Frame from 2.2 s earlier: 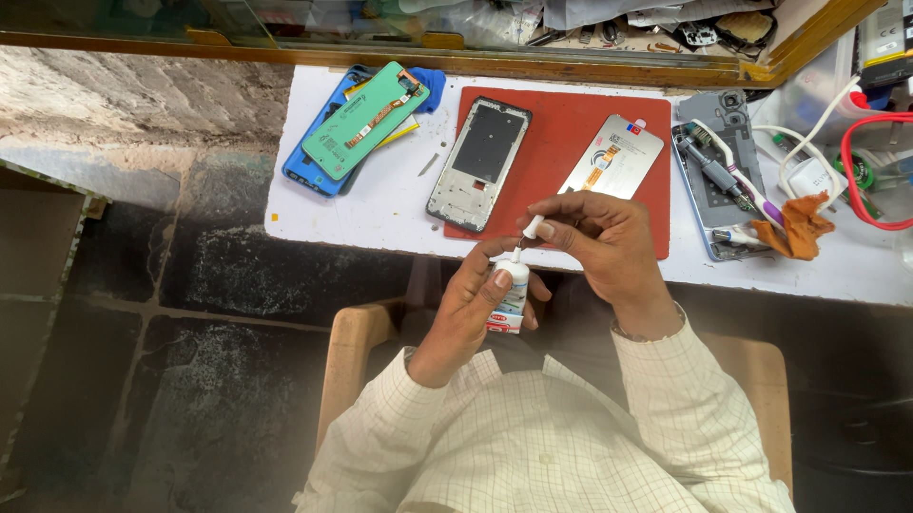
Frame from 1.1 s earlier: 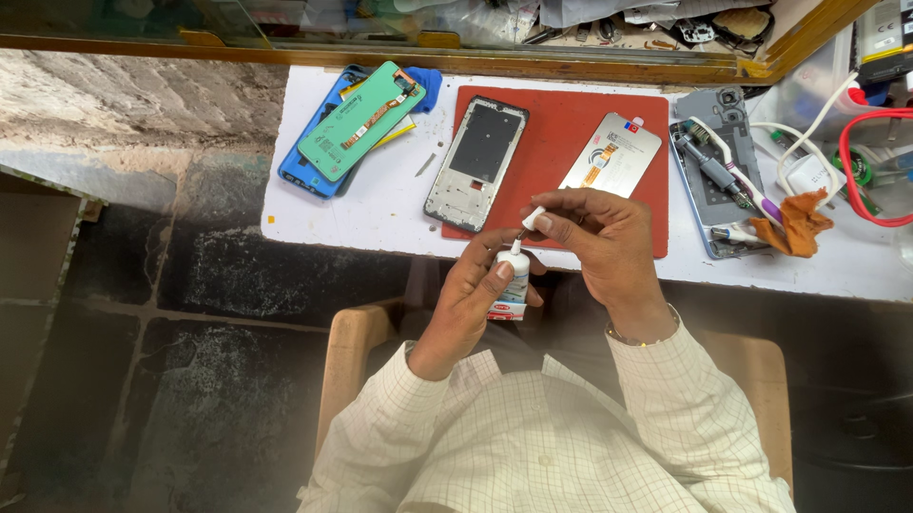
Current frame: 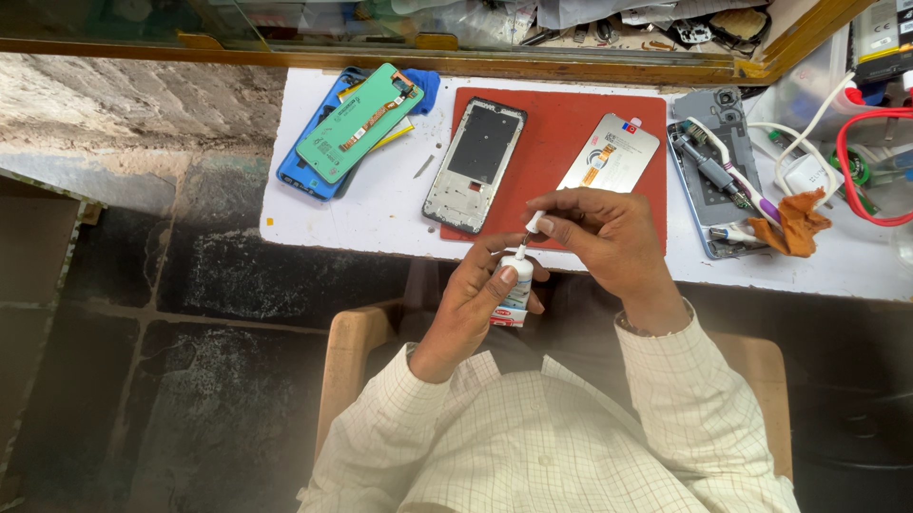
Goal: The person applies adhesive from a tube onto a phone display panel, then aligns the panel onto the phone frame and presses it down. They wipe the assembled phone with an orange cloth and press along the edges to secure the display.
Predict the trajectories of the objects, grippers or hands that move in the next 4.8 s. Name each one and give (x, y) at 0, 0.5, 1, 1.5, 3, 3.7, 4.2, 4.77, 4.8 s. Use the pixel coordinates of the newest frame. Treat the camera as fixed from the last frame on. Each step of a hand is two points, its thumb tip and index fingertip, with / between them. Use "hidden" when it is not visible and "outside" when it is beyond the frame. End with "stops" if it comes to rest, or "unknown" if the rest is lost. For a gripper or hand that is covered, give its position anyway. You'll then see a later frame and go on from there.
small white tube cap: (535, 221) (539, 216) (537, 220) (533, 211) (548, 212) (553, 205) (550, 211) (532, 211) (530, 211)
left hand: (512, 267)/(527, 241) (513, 263)/(528, 237) (513, 265)/(529, 240) (514, 263)/(531, 238) (521, 262)/(537, 238) (516, 255)/(532, 240) (525, 259)/(542, 244) (530, 264)/(542, 248) (531, 264)/(542, 249)
right hand: (545, 222)/(535, 204) (547, 220)/(535, 203) (547, 223)/(535, 207) (542, 223)/(534, 196) (555, 220)/(549, 196) (564, 214)/(557, 187) (560, 220)/(552, 194) (541, 222)/(532, 197) (540, 222)/(530, 198)

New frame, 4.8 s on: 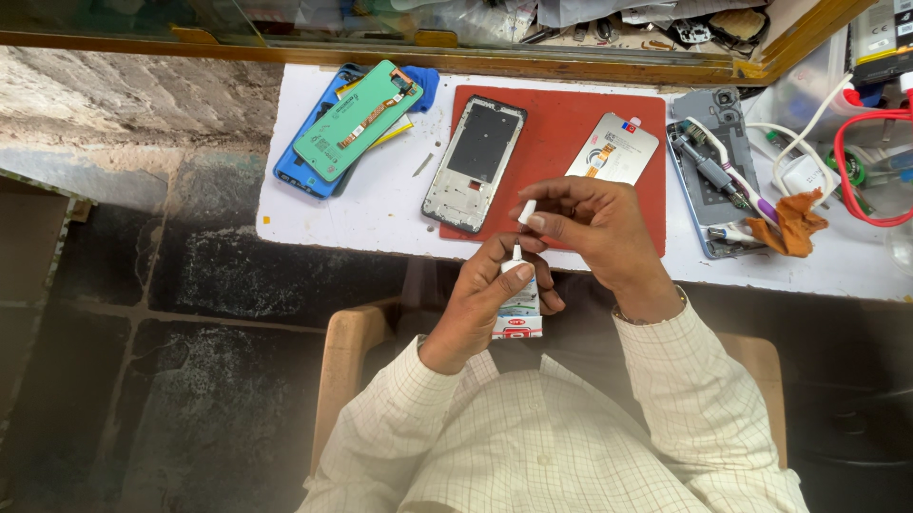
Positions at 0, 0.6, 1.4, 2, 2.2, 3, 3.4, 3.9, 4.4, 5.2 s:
white and red adhesive tube: (518, 299) (518, 300) (518, 300) (518, 302) (516, 299) (524, 269) (638, 216) (909, 25) (874, 41) (877, 40)
small white tube cap: (526, 211) (526, 216) (525, 221) (522, 235) (522, 241) hidden hidden hidden hidden (865, 91)
left hand: (527, 264)/(538, 249) (530, 266)/(539, 252) (530, 269)/(539, 255) (530, 268)/(542, 261) (534, 270)/(534, 245) (550, 293)/(532, 194) (595, 288)/(570, 170) (570, 443)/(577, 426) (530, 259)/(519, 219) (591, 168)/(560, 124)
right hand: (536, 222)/(526, 198) (534, 223)/(525, 200) (535, 227)/(524, 204) (534, 236)/(522, 217) (533, 239)/(517, 227) (530, 256)/(547, 256) (689, 209)/(680, 214) outside (856, 100)/(893, 83) (665, 187)/(657, 166)

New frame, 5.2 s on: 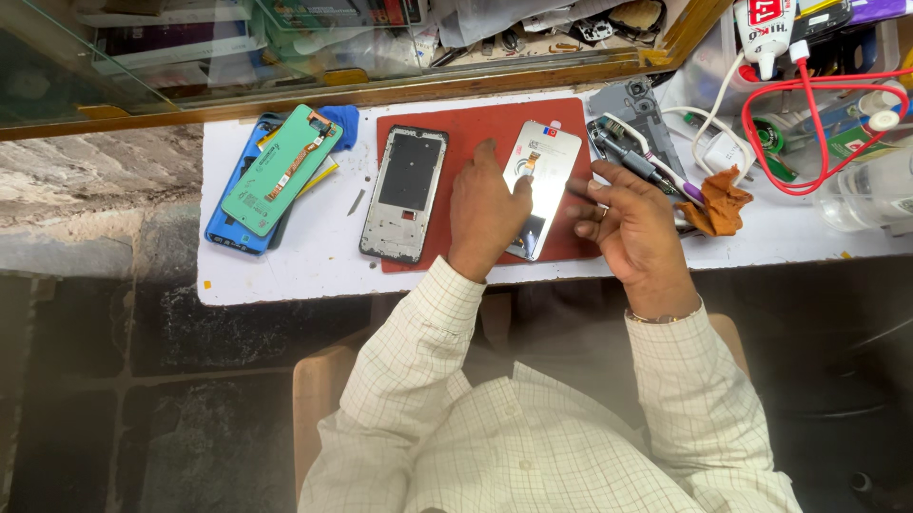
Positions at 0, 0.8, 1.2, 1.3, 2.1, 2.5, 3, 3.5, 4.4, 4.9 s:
silver-backed black display panel: (539, 188) (539, 188) (539, 188) (539, 188) (539, 188) (539, 188) (529, 198) (526, 175) (498, 181) (500, 187)
small red and blue sticker: (551, 131) (551, 131) (551, 131) (551, 131) (551, 131) (551, 131) (551, 131) (549, 102) (524, 105) (549, 113)
left hand: (526, 180)/(489, 142) (555, 264)/(489, 197) (555, 264)/(488, 199) (555, 266)/(491, 200) (559, 264)/(487, 199) (560, 263)/(488, 200) (563, 267)/(489, 198) (518, 132)/(508, 105) (513, 131)/(517, 107) (513, 129)/(517, 107)
right hand: (598, 189)/(589, 168) (572, 110)/(569, 109) (569, 116)/(572, 112) (563, 128)/(570, 118) (569, 112)/(569, 109) (567, 116)/(571, 122) (563, 123)/(572, 126) (560, 83)/(570, 76) (530, 103)/(543, 105) (528, 108)/(540, 104)

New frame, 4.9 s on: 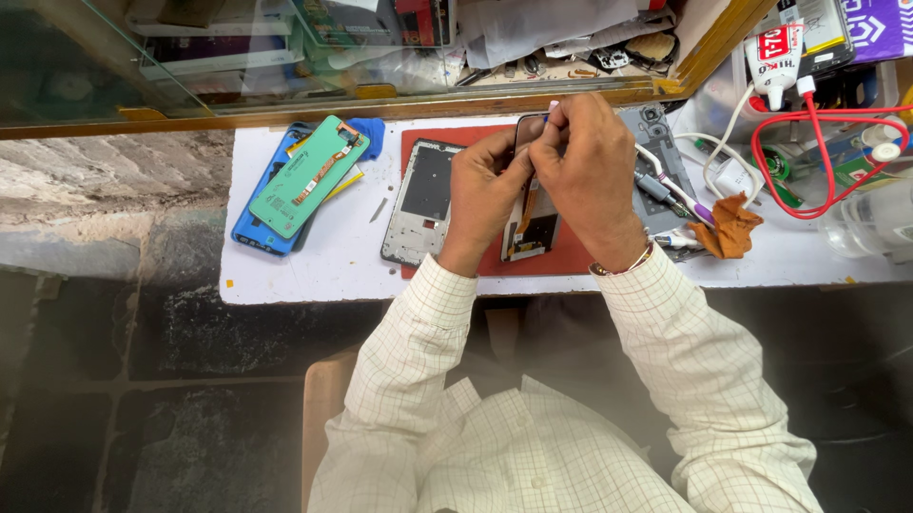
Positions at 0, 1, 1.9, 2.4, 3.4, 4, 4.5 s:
silver-backed black display panel: (534, 192) (557, 193) (622, 242) (627, 270) (629, 135) (576, 145) (509, 193)
black and silver phone frame: (421, 202) (421, 202) (421, 202) (421, 202) (431, 207) (519, 189) (558, 239)
small red and blue sticker: (572, 130) (620, 148) hidden hidden hidden hidden hidden
left hand: (535, 145)/(539, 125) (539, 143)/(546, 134) (566, 186)/(569, 167) (573, 214)/(576, 206) (456, 263)/(372, 231) (461, 237)/(410, 164) (508, 261)/(455, 169)
right hand: (551, 125)/(562, 122) (632, 156)/(637, 154) (630, 248)/(694, 227) (642, 262)/(668, 243) (664, 181)/(616, 52) (633, 196)/(574, 66) (533, 248)/(501, 138)

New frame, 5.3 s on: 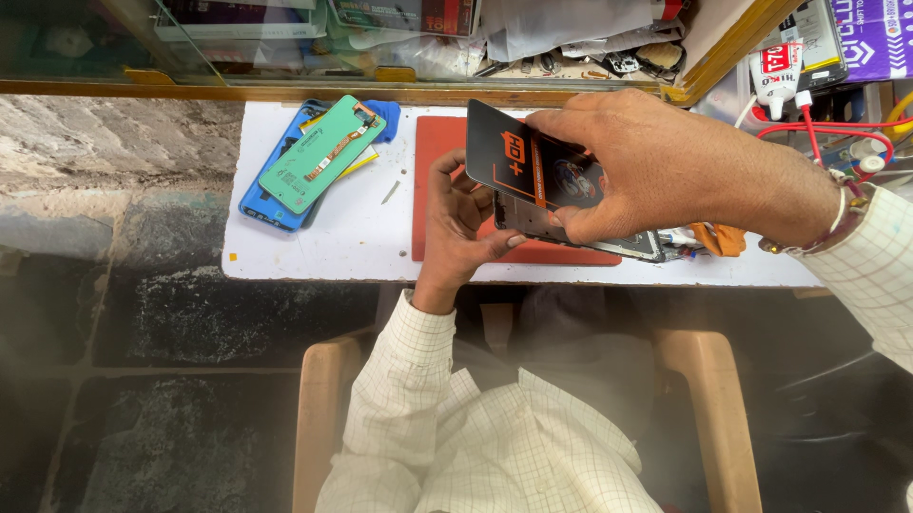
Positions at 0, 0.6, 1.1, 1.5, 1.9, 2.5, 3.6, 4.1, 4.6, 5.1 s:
silver-backed black display panel: (556, 168) (554, 173) (551, 177) (572, 192) (562, 190) (541, 144) (532, 157) stops
black and silver phone frame: (573, 228) (577, 230) (577, 232) (568, 223) (558, 200) (540, 151) (531, 161) stops
left hand: (524, 238)/(475, 150) (525, 239)/(477, 153) (528, 242)/(477, 155) (518, 236)/(471, 155) (499, 203)/(490, 129) (481, 111)/(532, 74) (474, 100)/(513, 80) (470, 101)/(511, 80) (464, 104)/(508, 79) (468, 114)/(512, 83)
right hand: (550, 227)/(529, 134) (551, 231)/(530, 134) (549, 238)/(537, 152) (580, 246)/(554, 142) (567, 237)/(554, 147) (520, 191)/(558, 116) (523, 215)/(576, 142) (526, 240)/(577, 181) (529, 238)/(564, 186) (528, 238)/(558, 190)

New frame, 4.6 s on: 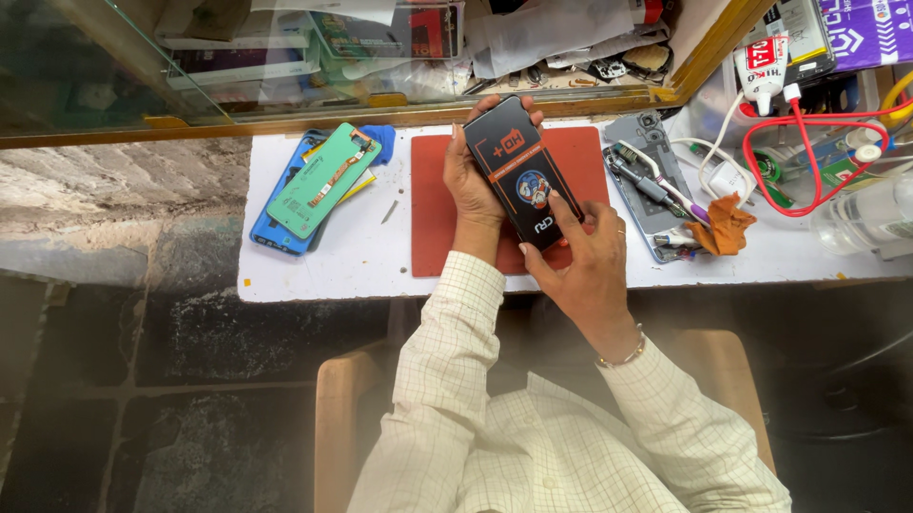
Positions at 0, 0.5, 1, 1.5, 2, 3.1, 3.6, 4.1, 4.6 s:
silver-backed black display panel: (524, 172) (527, 175) (528, 178) (528, 177) (529, 177) (524, 178) (572, 179) (568, 181) (600, 170)
black and silver phone frame: (524, 177) (527, 179) (528, 181) (528, 181) (529, 182) (524, 181) (572, 180) (568, 182) (598, 156)
left hand: (454, 126)/(495, 97) (457, 136)/(499, 101) (497, 138)/(502, 104) (500, 144)/(502, 101) (499, 145)/(504, 103) (489, 142)/(492, 102) (502, 140)/(502, 130) (517, 150)/(515, 128) (520, 203)/(519, 186)
right hand: (526, 250)/(556, 197) (525, 249)/(550, 202) (527, 252)/(551, 203) (527, 251)/(551, 203) (527, 252)/(551, 204) (547, 218)/(572, 182) (608, 206)/(618, 177) (608, 213)/(618, 182) (643, 159)/(702, 82)

